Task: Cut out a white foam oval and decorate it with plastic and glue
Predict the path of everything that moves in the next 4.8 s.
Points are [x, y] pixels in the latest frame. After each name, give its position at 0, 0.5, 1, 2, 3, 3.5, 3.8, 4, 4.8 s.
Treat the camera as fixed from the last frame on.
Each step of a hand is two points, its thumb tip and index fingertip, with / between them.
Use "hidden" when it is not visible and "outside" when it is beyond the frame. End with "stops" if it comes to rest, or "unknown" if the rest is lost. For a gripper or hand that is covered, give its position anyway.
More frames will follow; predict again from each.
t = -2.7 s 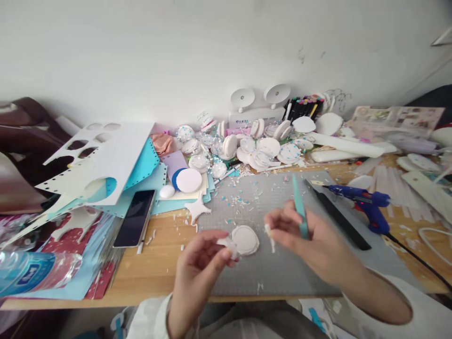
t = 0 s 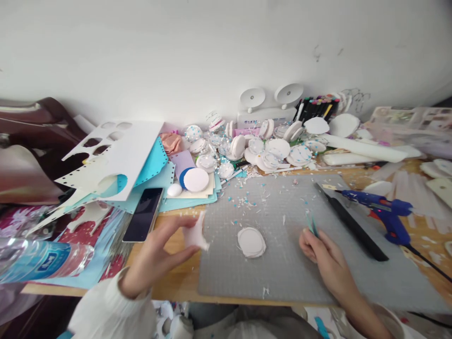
layered white foam oval: [251, 242] [251, 242] [251, 242] [223, 210] [216, 202] [216, 202] [219, 203] [227, 211] [235, 229]
teal tweezers: [313, 228] [302, 228] [286, 223] [258, 215] [258, 219] [258, 218] [265, 210] [276, 201] [285, 199]
right hand: [303, 229]/[311, 251] [301, 234]/[300, 236] unknown

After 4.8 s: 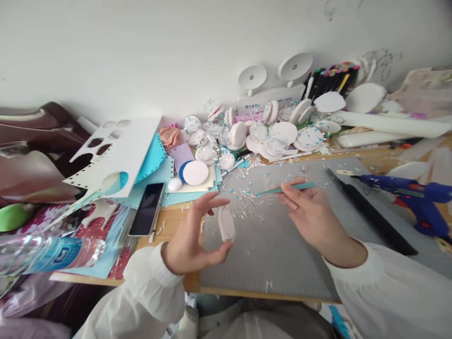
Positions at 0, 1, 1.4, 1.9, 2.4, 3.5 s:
layered white foam oval: [226, 224] [227, 204] [224, 197] stops
teal tweezers: [286, 189] [281, 194] [278, 199] [277, 203] [266, 214] [269, 225]
tiny blue plastic decoration: hidden hidden hidden [240, 209] [231, 217] [235, 209]
left hand: [228, 244]/[217, 195] [233, 221]/[223, 205] [216, 227]/[216, 209] [230, 225]/[235, 222] [236, 222]/[241, 229] [236, 219]/[248, 229]
right hand: [281, 186]/[291, 194] [273, 192]/[283, 195] [269, 199]/[280, 200] [268, 204]/[282, 205] [257, 217]/[268, 215] [259, 226]/[262, 231]

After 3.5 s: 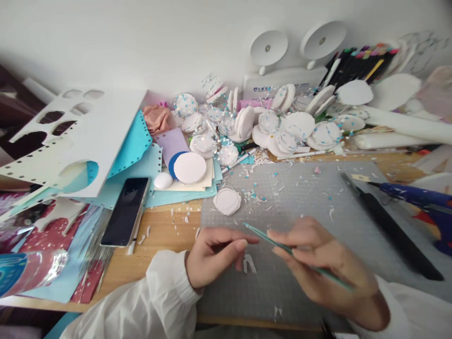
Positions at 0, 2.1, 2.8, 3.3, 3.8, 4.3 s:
teal tweezers: [297, 254] [236, 271] stops
blue hot glue gun: [427, 202] [427, 195] [301, 208] stops
tiny blue plastic decoration: [246, 224] [233, 223] [237, 224] stops
left hand: [248, 242]/[259, 249] [239, 246]/[225, 254] [242, 248]/[225, 254] stops
right hand: [278, 251]/[289, 265] [365, 207]/[398, 221] [293, 215]/[301, 225] [292, 217]/[303, 228] stops

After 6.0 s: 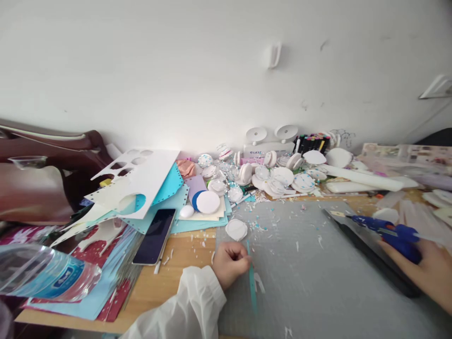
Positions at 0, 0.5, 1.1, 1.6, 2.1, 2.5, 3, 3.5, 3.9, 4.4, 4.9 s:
layered white foam oval: [237, 229] [237, 229] [237, 229] [237, 229] [237, 231] [241, 237] [242, 240] [246, 242] stops
teal tweezers: [251, 280] [259, 285] [267, 277] [283, 254] [286, 252] [282, 246] [284, 246] [285, 246] [281, 245] stops
tiny blue plastic decoration: [248, 243] [251, 247] [254, 238] [256, 232] [253, 235] [250, 236] [253, 239] [254, 242] stops
left hand: [255, 259]/[242, 267] [257, 259]/[246, 270] [254, 249]/[246, 263] [231, 234]/[234, 224] [236, 240]/[236, 239] [241, 244]/[239, 241] [239, 247]/[243, 245] [245, 251]/[248, 245] stops

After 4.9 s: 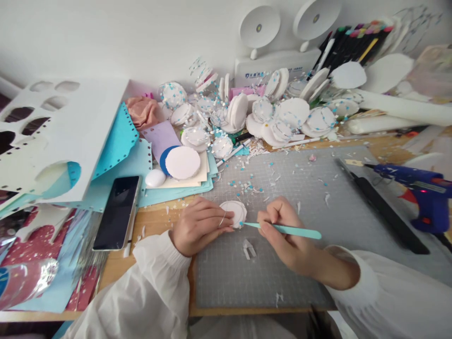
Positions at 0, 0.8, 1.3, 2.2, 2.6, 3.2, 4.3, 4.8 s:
layered white foam oval: [233, 214] [232, 211] [232, 211] [233, 211] [234, 212] [234, 213] [227, 207] [220, 206]
teal tweezers: [282, 229] [276, 216] [276, 215] [277, 216] [277, 219] [279, 221] [292, 187] [278, 195]
tiny blue plastic decoration: [242, 224] [239, 221] [240, 221] [241, 223] [242, 225] [242, 226] [234, 220] [230, 218]
left hand: [232, 230]/[236, 223] [229, 227]/[234, 221] [230, 228]/[235, 222] [232, 228]/[235, 225] [231, 230]/[234, 225] [230, 231]/[235, 225] [224, 223]/[230, 217] [221, 225]/[222, 212]
right hand: [262, 220]/[274, 227] [260, 209]/[274, 214] [259, 209]/[268, 212] [259, 210]/[267, 214] [259, 213]/[269, 217] [261, 215]/[268, 220] [278, 184]/[278, 182] [264, 194]/[272, 196]

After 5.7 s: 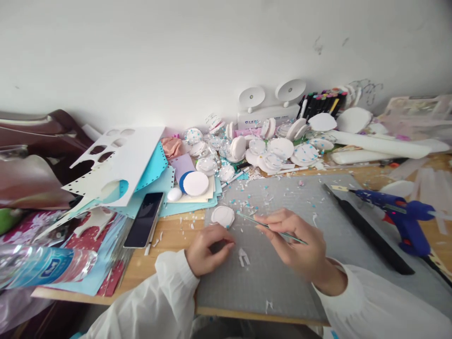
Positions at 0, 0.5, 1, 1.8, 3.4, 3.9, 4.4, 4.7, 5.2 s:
teal tweezers: [273, 229] [262, 236] [261, 232] [262, 228] [232, 265] [224, 266] stops
blue hot glue gun: [399, 209] [399, 209] [399, 209] [399, 209] [399, 209] [398, 211] [420, 188] [295, 204] [291, 221]
tiny pale plastic decoration: [238, 213] [229, 230] [230, 232] [233, 232] [223, 227] [227, 228] [228, 230] [229, 228] [232, 235]
left hand: [234, 247]/[234, 250] [230, 234]/[239, 233] [230, 233]/[238, 235] [232, 234]/[242, 236] [231, 240]/[228, 265] [234, 246]/[228, 262] [236, 248]/[228, 264] [236, 248]/[225, 264] [236, 256]/[217, 264]
right hand: [264, 230]/[270, 235] [255, 239]/[261, 239] [254, 234]/[264, 233] [253, 229]/[264, 228] [263, 273]/[241, 270] [377, 228]/[411, 243] [358, 205]/[404, 217] [279, 215]/[292, 221] [276, 228]/[296, 241]

